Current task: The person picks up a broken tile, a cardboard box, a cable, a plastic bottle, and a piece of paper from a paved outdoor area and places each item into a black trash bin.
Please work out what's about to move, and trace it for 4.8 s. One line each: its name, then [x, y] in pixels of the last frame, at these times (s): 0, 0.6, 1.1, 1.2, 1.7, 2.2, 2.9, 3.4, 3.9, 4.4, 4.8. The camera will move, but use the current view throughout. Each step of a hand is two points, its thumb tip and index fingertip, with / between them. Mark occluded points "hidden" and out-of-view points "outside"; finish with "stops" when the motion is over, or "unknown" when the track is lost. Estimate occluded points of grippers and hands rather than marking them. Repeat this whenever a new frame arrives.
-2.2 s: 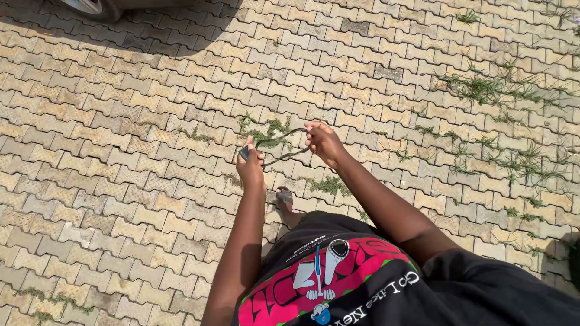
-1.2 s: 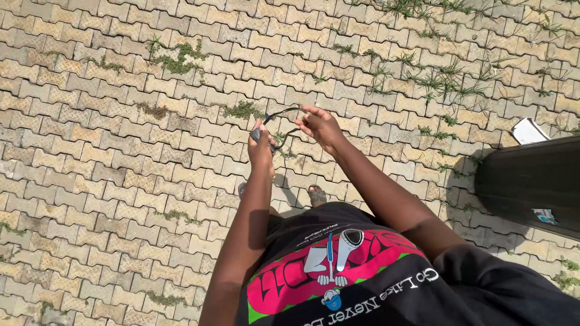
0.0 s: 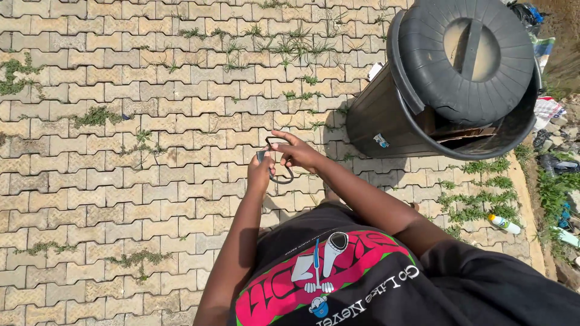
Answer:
black cable with grey plug: [277, 167] [360, 149] [398, 171] [409, 168] [470, 137] [493, 138] hidden hidden hidden hidden hidden
left hand: [266, 153]/[270, 154] [337, 139]/[334, 133] [375, 163]/[368, 157] [385, 166]/[377, 161] [451, 147]/[434, 145] [482, 145]/[460, 144] [485, 144]/[449, 146] [478, 153]/[466, 154] [459, 166]/[460, 173] [424, 172]/[423, 176] [408, 184]/[406, 183]
right hand: [274, 146]/[273, 133] [385, 143]/[381, 142] [434, 160]/[432, 157] [444, 160]/[442, 156] [500, 141]/[497, 136] [514, 145]/[505, 131] [507, 158]/[493, 143] [490, 164]/[478, 156] [476, 178]/[465, 174] [430, 185]/[422, 179] [421, 202]/[413, 193]

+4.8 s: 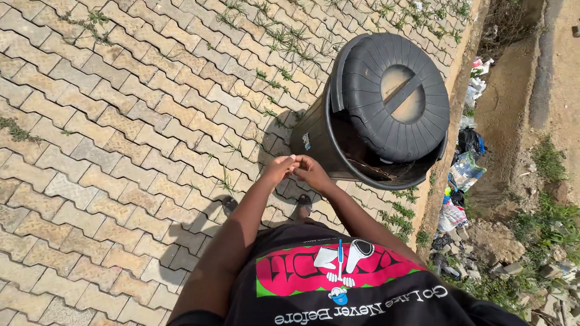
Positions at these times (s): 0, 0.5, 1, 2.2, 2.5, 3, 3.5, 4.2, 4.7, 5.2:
curled brown cardboard piece: hidden hidden hidden hidden [318, 230] [318, 230] [318, 230] [318, 230] [314, 233] [362, 250]
left hand: [293, 156]/[294, 160] [313, 165]/[309, 168] [358, 179]/[351, 181] [337, 232]/[333, 231] [348, 245]/[345, 245] [381, 249]/[373, 241] [371, 247]/[362, 236] [319, 239]/[316, 235] [313, 250]/[313, 248] [357, 248]/[347, 248]
right hand: [292, 170]/[290, 161] [315, 175]/[313, 170] [362, 186]/[357, 183] [344, 249]/[341, 237] [355, 259]/[350, 248] [380, 257]/[374, 246] [364, 245]/[360, 240] [324, 243]/[319, 237] [321, 239]/[320, 235] [362, 256]/[367, 257]

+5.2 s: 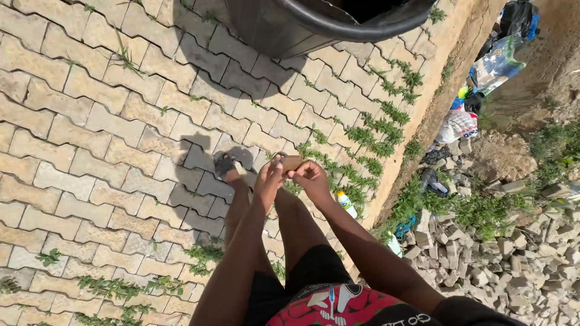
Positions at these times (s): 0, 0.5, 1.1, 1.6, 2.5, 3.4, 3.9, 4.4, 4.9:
curled brown cardboard piece: [291, 164] outside hidden hidden hidden hidden hidden hidden hidden
white plastic bottle with yellow cap: [346, 204] [346, 204] [346, 204] [346, 204] [346, 205] [323, 205] [325, 127] outside outside
left hand: [282, 162]/[276, 161] [309, 55]/[291, 32] [280, 224]/[277, 211] [242, 192]/[236, 183] [306, 209]/[302, 206] [340, 220]/[323, 207] [314, 150]/[314, 147] [263, 74]/[269, 72] [234, 76]/[275, 83]
right hand: [289, 174]/[298, 175] [329, 40]/[340, 8] [285, 230]/[281, 222] [321, 193]/[319, 185] [341, 207]/[346, 196] [339, 212]/[342, 196] [348, 165]/[340, 149] [361, 23]/[332, 24] [358, 111]/[292, 89]

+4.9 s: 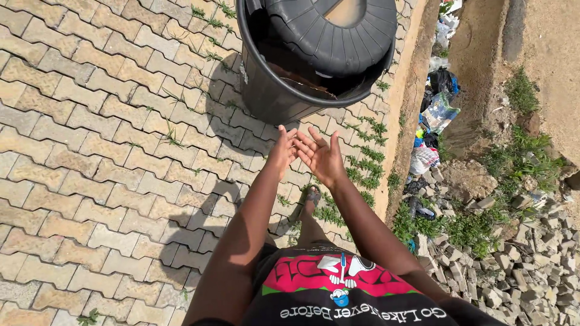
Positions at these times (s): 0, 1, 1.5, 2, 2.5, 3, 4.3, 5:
white plastic bottle with yellow cap: [278, 67] [264, 66] [264, 66] [264, 66] [264, 66] [264, 66] hidden hidden
left hand: [278, 126]/[294, 130] [267, 114]/[256, 115] [231, 65]/[226, 72] [214, 56]/[213, 62] [248, 90]/[244, 97] [287, 106]/[276, 110] [203, 42]/[203, 60] outside/[111, 21]
right hand: [341, 131]/[308, 128] [267, 112]/[262, 107] [232, 65]/[229, 63] [197, 33]/[199, 33] [242, 72]/[238, 71] [289, 104]/[284, 102] [206, 48]/[205, 56] outside

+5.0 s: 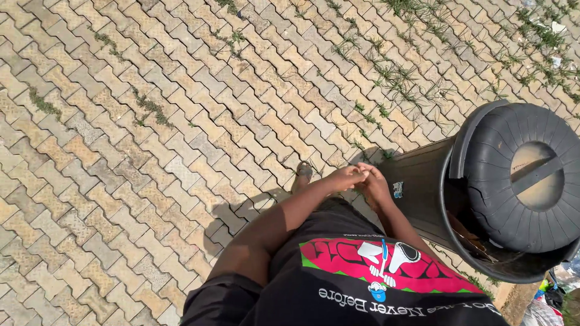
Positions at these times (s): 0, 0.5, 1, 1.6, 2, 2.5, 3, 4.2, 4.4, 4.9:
dark blue scrap: [241, 18] [241, 18] [241, 18] [241, 18] [241, 18] hidden hidden [194, 25] [224, 58] [275, 142]
left hand: [366, 174]/[354, 171] [292, 89]/[289, 96] [254, 36]/[253, 46] outside outside outside [204, 16]/[204, 24] outside [200, 23]/[208, 28] [260, 110]/[266, 114]
right hand: [361, 166]/[358, 163] [292, 84]/[289, 80] [247, 18]/[246, 18] outside outside unknown

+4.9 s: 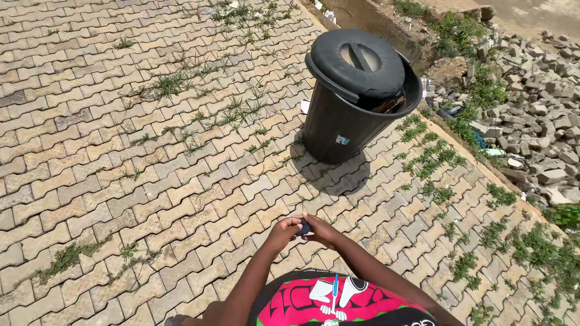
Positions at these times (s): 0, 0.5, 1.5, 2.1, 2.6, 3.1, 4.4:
dark blue scrap: [304, 227] [301, 192] [371, 121] [357, 105] [352, 121] hidden hidden
left hand: [300, 227]/[301, 224] [303, 179]/[295, 181] [353, 116]/[348, 118] [367, 117]/[359, 120] [366, 118]/[358, 121] [374, 107]/[365, 115] [266, 160]/[260, 169]
right hand: [303, 213]/[297, 218] [304, 178]/[304, 180] [378, 105]/[382, 107] [376, 92]/[374, 84] [375, 98]/[371, 95] [385, 103]/[382, 99] [276, 174]/[257, 156]

